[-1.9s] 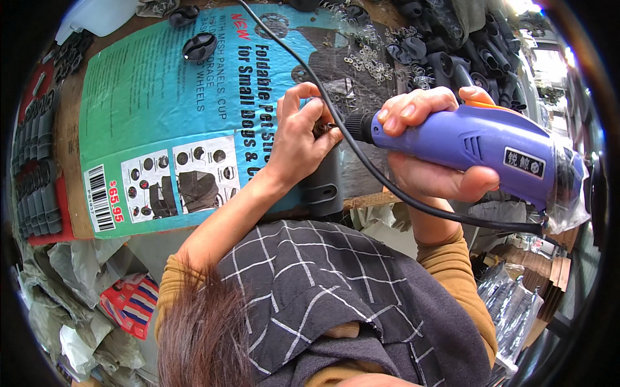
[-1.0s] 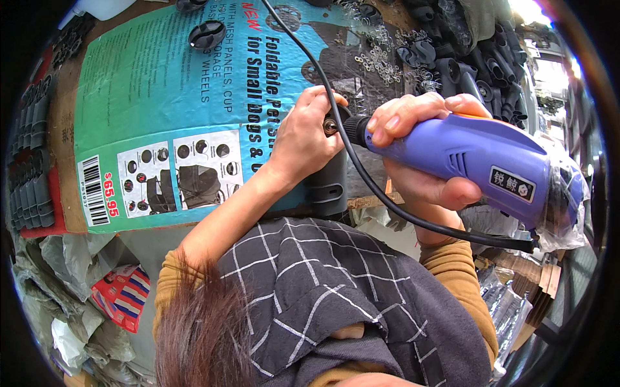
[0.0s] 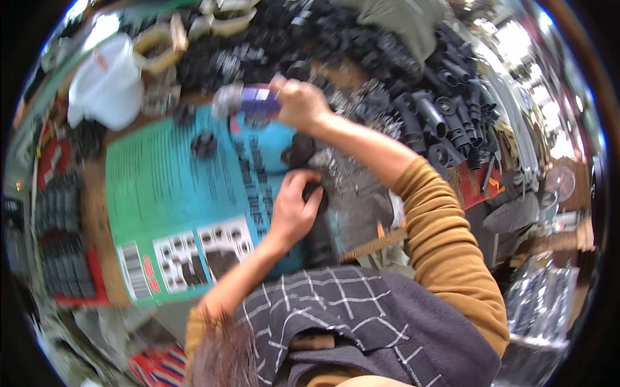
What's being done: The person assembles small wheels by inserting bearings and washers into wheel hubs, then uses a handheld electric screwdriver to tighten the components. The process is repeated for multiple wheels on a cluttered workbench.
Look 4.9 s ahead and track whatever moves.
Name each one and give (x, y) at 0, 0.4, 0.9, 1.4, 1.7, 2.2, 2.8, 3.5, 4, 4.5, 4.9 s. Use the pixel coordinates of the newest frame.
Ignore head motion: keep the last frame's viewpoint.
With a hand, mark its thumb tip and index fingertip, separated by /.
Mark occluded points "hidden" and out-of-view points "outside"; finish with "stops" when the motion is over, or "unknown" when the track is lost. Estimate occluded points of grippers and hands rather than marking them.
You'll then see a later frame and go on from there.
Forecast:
gray plastic hub housing with tube: (316, 218) (339, 104) hidden hidden hidden hidden hidden hidden hidden hidden hidden
gray plastic hub housing with tube: hidden hidden hidden (75, 195) (93, 196) (241, 222) (310, 216) stops
gray plastic hub housing with tube: hidden hidden hidden (62, 197) (77, 188) (123, 196) stops
tangled bunch of metal springs: hidden hidden hidden hidden hidden hidden (340, 115) (323, 148) (364, 90) hidden hidden
metal coil spring: hidden hidden hidden hidden hidden hidden hidden (311, 146) (284, 152) (305, 188) (305, 189)
left hand: (319, 192)/(315, 180) (306, 92)/(292, 75) (162, 173)/(149, 168) (84, 200)/(67, 193) (100, 207)/(81, 193) (245, 244)/(225, 210) (332, 151)/(312, 125) (301, 130)/(306, 144) (269, 124)/(269, 154) (286, 176)/(281, 166) (255, 152)/(252, 144)
right hand: (267, 115)/(275, 87) (352, 104)/(345, 111) (447, 58)/(446, 61) (361, 160)/(349, 135) (324, 213)/(311, 185) (352, 107)/(358, 106) (352, 110)/(351, 111) (333, 142)/(336, 134) (358, 99)/(368, 85) (323, 179)/(316, 166) (313, 192)/(306, 183)

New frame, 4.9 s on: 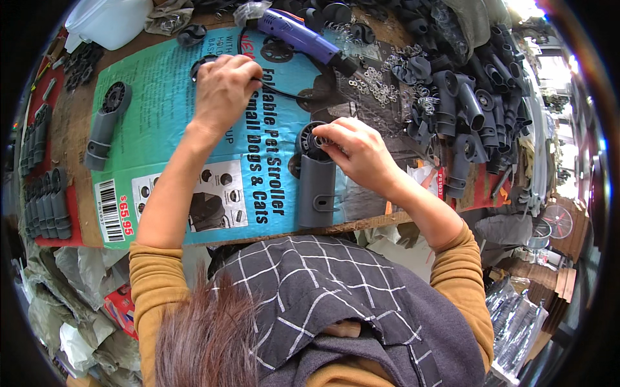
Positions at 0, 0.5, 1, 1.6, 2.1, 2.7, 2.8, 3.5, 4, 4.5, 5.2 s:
gray plastic hub housing with tube: (317, 176) (316, 175) (314, 167) (316, 174) (316, 174) (314, 175) (315, 177) (322, 203) (351, 212) (336, 181) (325, 192)
round black plastic hub cap: hidden hidden hidden (316, 103) (360, 147) (317, 134) (317, 136) (317, 167) (346, 196) hidden hidden
left hand: (268, 87)/(266, 78) (314, 183)/(306, 123) (315, 185)/(300, 125) (304, 111)/(304, 85) (316, 167)/(295, 113) (312, 159)/(295, 121) (310, 155)/(296, 124) (327, 173)/(300, 163) (351, 201)/(339, 165) (341, 179)/(305, 124) (332, 173)/(327, 141)
right hand: (327, 147)/(320, 134) (325, 154)/(319, 121) outside (350, 122)/(361, 92) (364, 153)/(379, 140) (329, 148)/(322, 124) (331, 150)/(323, 127) (320, 184)/(319, 161) (337, 223)/(330, 169) (324, 173)/(330, 155) (349, 122)/(347, 122)

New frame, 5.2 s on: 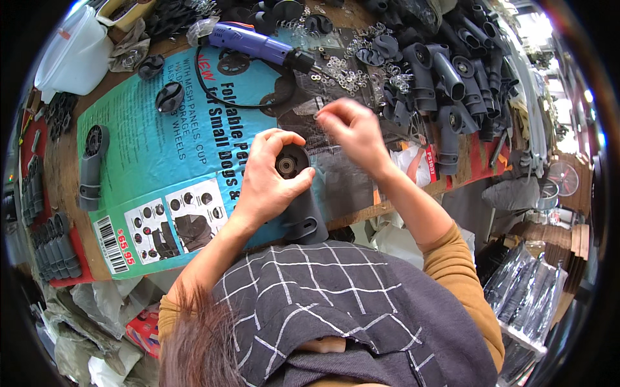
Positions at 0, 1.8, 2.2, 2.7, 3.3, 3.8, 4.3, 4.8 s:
purple electric screwdriver: (252, 45) (252, 45) (252, 45) (310, 26) (434, 145) (427, 145) (420, 175) (391, 192)
gray plastic hub housing with tube: (299, 195) (295, 197) (296, 198) (294, 200) (298, 204) stops
small metal screw: hidden (333, 87) (307, 161) (309, 160) (302, 161) (303, 160) (303, 161) (296, 163)
left hand: (308, 174)/(298, 142) (314, 168)/(293, 139) (310, 166)/(300, 162) (312, 165)/(300, 162) (312, 165)/(300, 161) (313, 164)/(299, 162) (315, 166)/(304, 159) (307, 166)/(300, 149)
right hand: (319, 118)/(318, 118) (336, 89)/(338, 90) (290, 124)/(304, 114) (294, 56)/(314, 15) (510, 167)/(439, 77) (501, 177)/(433, 78) (483, 224)/(418, 98) (440, 248)/(382, 102)

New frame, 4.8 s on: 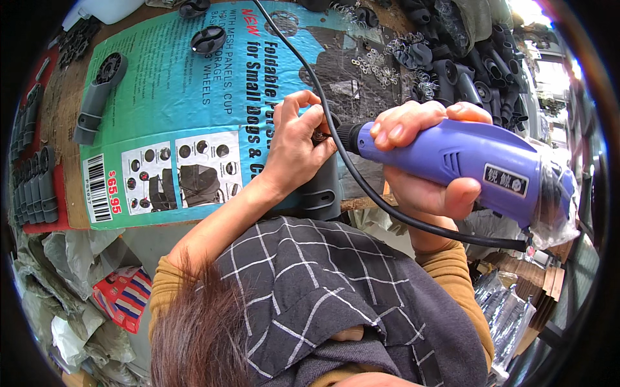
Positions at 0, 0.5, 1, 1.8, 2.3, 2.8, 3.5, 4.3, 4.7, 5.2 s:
purple electric screwdriver: (457, 160) (439, 140) (357, 8) (301, 9) stops
gray plastic hub housing with tube: (320, 176) (321, 175) (320, 169) (490, 80) hidden hidden hidden hidden hidden hidden
gray plastic hub housing with tube: (97, 98) (97, 98) (97, 98) (97, 98) (192, 98) (327, 156) (322, 158) stops
tangled bunch of metal springs: hidden hidden hidden hidden hidden hidden (351, 69) (354, 104) (329, 98) (333, 86)
left hand: (330, 142)/(329, 124) (329, 137)/(329, 111) (331, 130)/(324, 106) (184, 51)/(165, 26) (199, 109)/(174, 43) (344, 125)/(324, 88) (338, 59)/(328, 63) (343, 64)/(316, 73) (330, 56)/(317, 85) (324, 53)/(305, 70)
right hand: (490, 213)/(450, 91) (457, 227)/(422, 84) outside (483, 80)/(485, 87) (445, 57)/(450, 62) (393, 41)/(400, 47) (364, 77)/(366, 83) (370, 90)/(343, 89) (339, 120)/(334, 115) (365, 99)/(359, 95)

